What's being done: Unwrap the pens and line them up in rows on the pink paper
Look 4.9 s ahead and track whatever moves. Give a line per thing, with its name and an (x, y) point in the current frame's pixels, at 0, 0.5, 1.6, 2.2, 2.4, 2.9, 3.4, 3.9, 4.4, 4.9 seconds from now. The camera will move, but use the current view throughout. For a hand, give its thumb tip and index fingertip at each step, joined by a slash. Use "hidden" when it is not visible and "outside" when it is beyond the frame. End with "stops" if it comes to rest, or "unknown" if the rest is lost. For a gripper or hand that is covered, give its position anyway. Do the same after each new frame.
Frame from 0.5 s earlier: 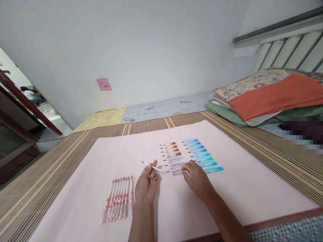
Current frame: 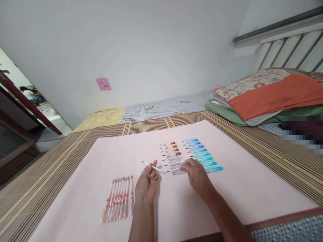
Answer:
white pen with dark tip: (153, 167) (155, 167) (179, 171) (177, 176) stops
translucent gray pen cap: (146, 175) (149, 175) (153, 177) (150, 176) (150, 176) (150, 176) (150, 176) (151, 177) (154, 176) (165, 178)
left hand: (151, 165)/(150, 165) (153, 164)/(153, 163) (160, 169)/(157, 162) (157, 168)/(153, 164) (157, 168)/(154, 164) (156, 168)/(153, 164) (156, 169)/(153, 164) (157, 169)/(154, 164) (161, 169)/(158, 165) (171, 170)/(170, 168)
right hand: (189, 169)/(180, 170) (188, 170)/(178, 171) (186, 172)/(184, 175) (190, 176)/(188, 179) (185, 174)/(183, 178) (175, 175)/(173, 181) (175, 175)/(173, 179) (185, 173)/(183, 177) (180, 169)/(177, 170) (170, 183)/(167, 182)

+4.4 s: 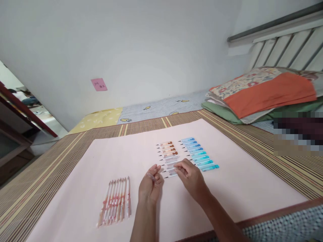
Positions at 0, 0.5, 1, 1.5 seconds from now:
translucent gray pen cap: (151, 177) (162, 179) (177, 175) (177, 177)
left hand: (157, 169)/(155, 166) (167, 170)/(167, 169) (143, 166)/(145, 163) (146, 167)/(146, 164)
right hand: (176, 169)/(173, 170) (167, 183)/(163, 183) (186, 176)/(182, 176) (184, 176)/(180, 177)

